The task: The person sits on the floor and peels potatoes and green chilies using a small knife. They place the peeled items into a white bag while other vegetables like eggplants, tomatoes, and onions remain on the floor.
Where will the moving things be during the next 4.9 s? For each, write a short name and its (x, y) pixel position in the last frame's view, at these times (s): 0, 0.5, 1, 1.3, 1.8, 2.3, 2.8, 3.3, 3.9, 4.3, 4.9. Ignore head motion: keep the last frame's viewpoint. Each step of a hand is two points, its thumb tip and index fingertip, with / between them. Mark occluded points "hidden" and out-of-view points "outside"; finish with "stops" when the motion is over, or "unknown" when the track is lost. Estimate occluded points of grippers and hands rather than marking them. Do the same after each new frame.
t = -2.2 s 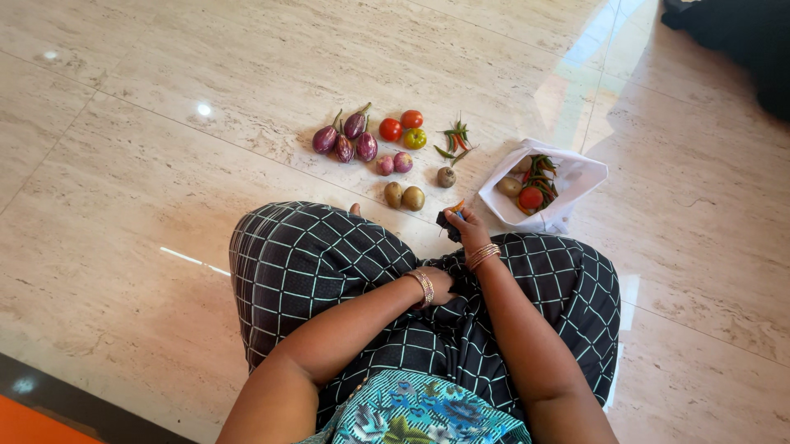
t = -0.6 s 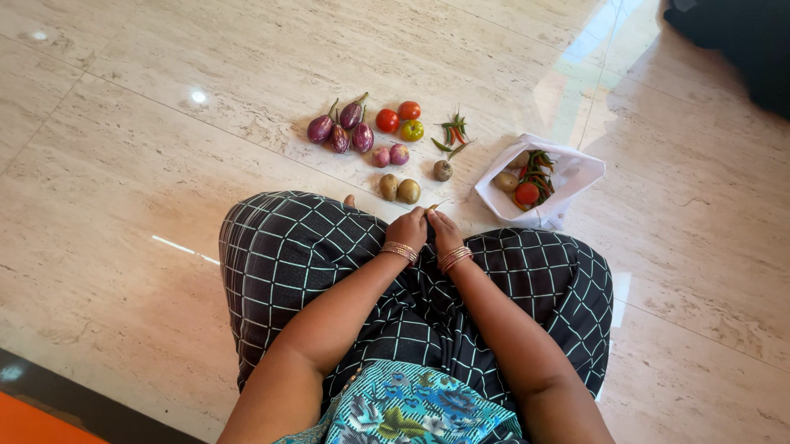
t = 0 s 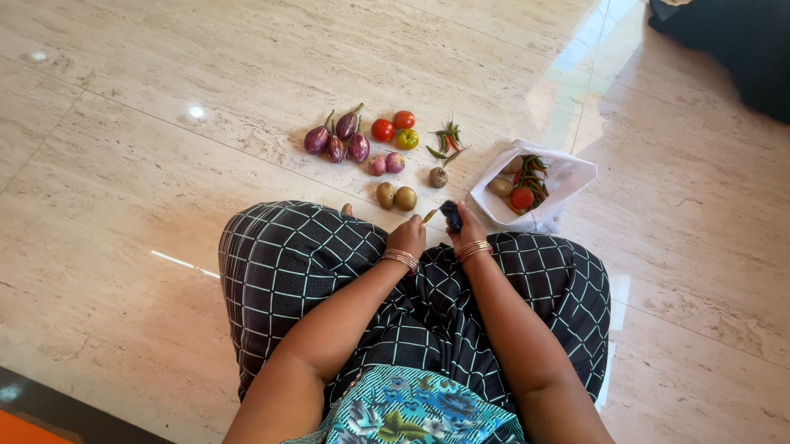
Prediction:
orange-yellow chili: (430, 216) (432, 222) (432, 218) (437, 225) (434, 225) (424, 219) hidden hidden (415, 199) stops
small dark blue cloth: (452, 216) (441, 221) (432, 234) (463, 213) (451, 217) (427, 226) (431, 225) (419, 225) (455, 206) (415, 213) (439, 222)
left hand: (426, 225)/(420, 227) (429, 230)/(424, 231) (428, 227)/(425, 226) (432, 233)/(424, 235) (429, 235)/(422, 236) (426, 231)/(421, 231) (415, 221)/(416, 211) (411, 224)/(410, 222) (409, 215)/(407, 211) stops
right hand: (463, 202)/(454, 205) (446, 203)/(442, 208) (429, 213)/(426, 217) (467, 198)/(463, 202) (454, 204)/(451, 207) (437, 210)/(419, 213) (426, 223)/(428, 221) (417, 227)/(417, 225) (448, 207)/(451, 195) (420, 220)/(412, 202) (440, 207)/(440, 205)

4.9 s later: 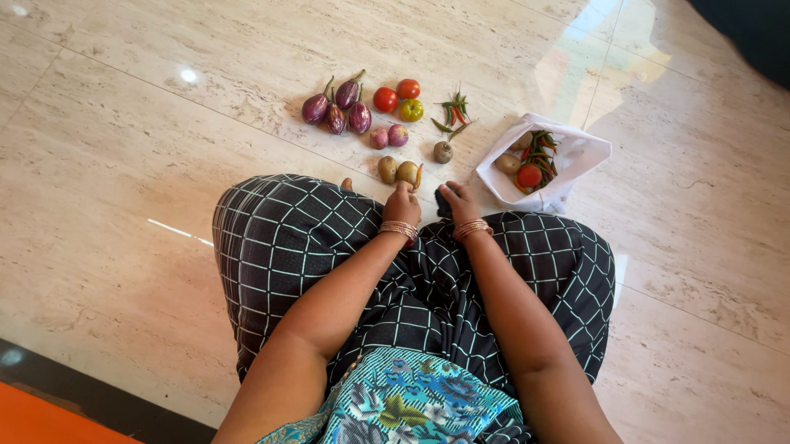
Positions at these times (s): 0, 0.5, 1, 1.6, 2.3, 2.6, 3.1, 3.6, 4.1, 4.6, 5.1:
orange-yellow chili: (418, 176) (440, 198) (436, 190) (431, 191) (431, 185) (443, 191) (437, 192) (435, 195) (444, 192) (444, 187) (476, 139)
small dark blue cloth: (443, 202) (451, 200) (428, 214) (441, 202) (444, 201) (435, 205) (430, 211) (445, 207) (438, 209) (436, 213) (463, 160)
left hand: (415, 193)/(413, 189) (428, 210)/(427, 209) (421, 201)/(420, 200) (426, 202)/(421, 204) (423, 197)/(418, 198) (427, 204)/(422, 204) (422, 198)/(418, 201) (427, 206)/(423, 206) (430, 208)/(424, 207) (432, 207)/(428, 205) (446, 224)/(437, 216)
right hand: (444, 187)/(444, 183) (455, 182)/(452, 183) (425, 194)/(420, 196) (442, 186)/(437, 186) (449, 181)/(445, 188) (436, 188)/(433, 193) (430, 193)/(425, 197) (446, 187)/(441, 193) (438, 193)/(433, 196) (434, 192)/(427, 198) (464, 144)/(464, 158)

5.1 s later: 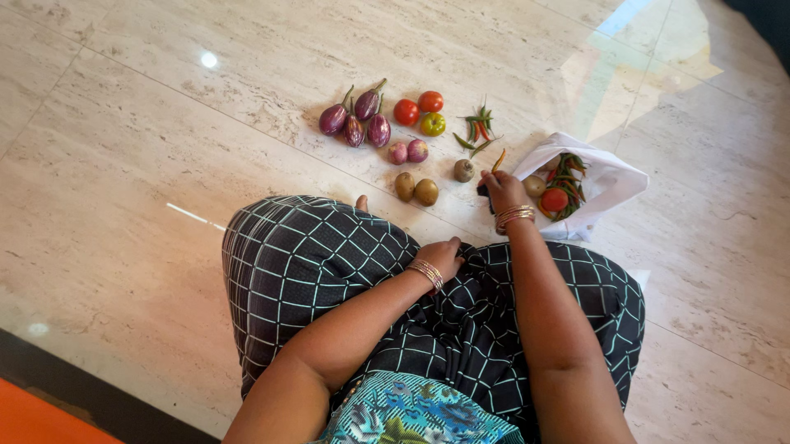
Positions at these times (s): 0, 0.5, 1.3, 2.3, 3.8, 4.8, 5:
orange-yellow chili: (499, 160) (462, 136) stops
small dark blue cloth: (484, 191) (525, 143) hidden hidden (457, 234) (448, 233) (436, 239)
oblong brown potato: (535, 186) (535, 186) (535, 186) (523, 195) (442, 236) (434, 219) (419, 212)
left hand: (463, 260)/(454, 250) (470, 259)/(462, 251) (469, 269)/(462, 258) (468, 269)/(460, 259) (447, 218)/(446, 222) (437, 211)/(433, 214) (431, 202)/(422, 202)
right hand: (485, 176)/(485, 189) (512, 143)/(527, 126) (570, 193)/(568, 191) (520, 193)/(533, 182) (461, 239)/(458, 216) (450, 236)/(446, 220) (440, 245)/(438, 227)

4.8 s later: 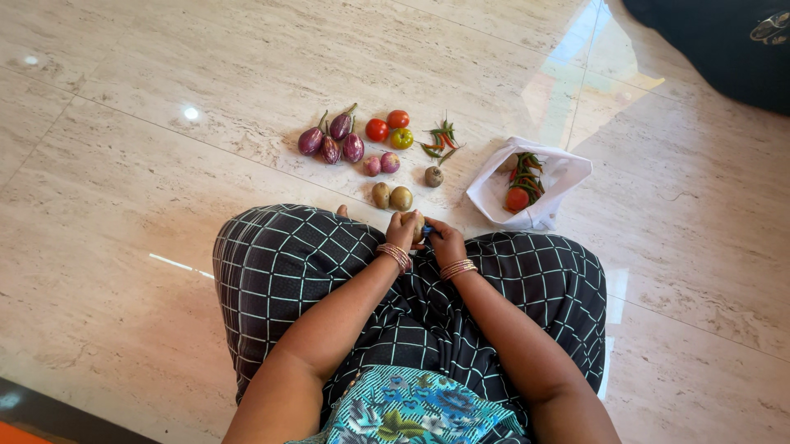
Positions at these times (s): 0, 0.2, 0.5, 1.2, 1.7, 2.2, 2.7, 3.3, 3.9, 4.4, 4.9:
small dark blue cloth: (427, 231) (416, 236) (430, 232) (426, 224) (436, 220) (429, 220) (432, 219) (434, 219) (426, 218) (422, 216) (428, 220)
left hand: (416, 211)/(412, 216) (409, 204)/(402, 206) (423, 214)/(417, 216) (415, 209)/(410, 212) (428, 212)/(420, 213) (416, 208)/(413, 210) (419, 209)/(417, 213) (420, 211)/(412, 205) (416, 205)/(401, 200) stops
right hand: (429, 233)/(424, 219) (421, 241)/(417, 224) (432, 231)/(427, 217) (431, 228)/(426, 219) (438, 222)/(433, 216) (430, 221)/(425, 215) (434, 220)/(429, 214) (432, 221)/(429, 215) (423, 223)/(423, 215) (424, 221)/(424, 215) (431, 216)/(430, 215)

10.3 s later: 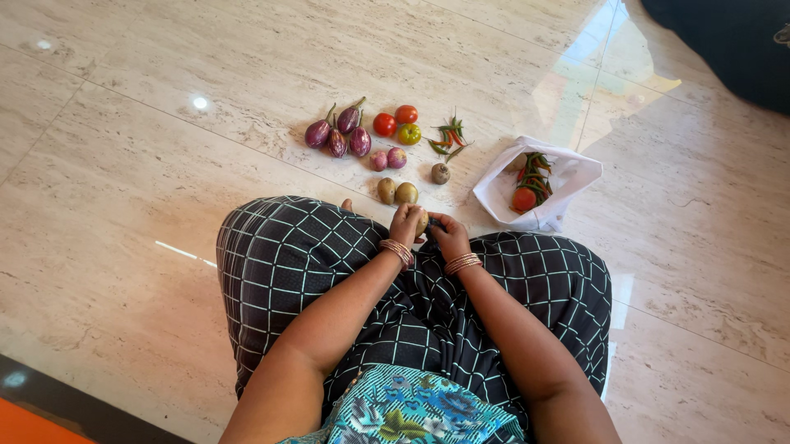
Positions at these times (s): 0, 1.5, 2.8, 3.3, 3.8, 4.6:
small dark blue cloth: (431, 224) (432, 225) (465, 235) stops
oblong brown potato: (418, 221) (420, 224) (457, 225) (471, 219) stops
left hand: (420, 207)/(421, 209) (418, 210)/(418, 212) outside/(493, 399) (457, 304)/(438, 264) (446, 337)/(427, 331) (453, 326)/(430, 310)
right hand: (430, 225)/(426, 214) (431, 226)/(426, 212) (445, 232)/(459, 215) (462, 218)/(477, 210) stops

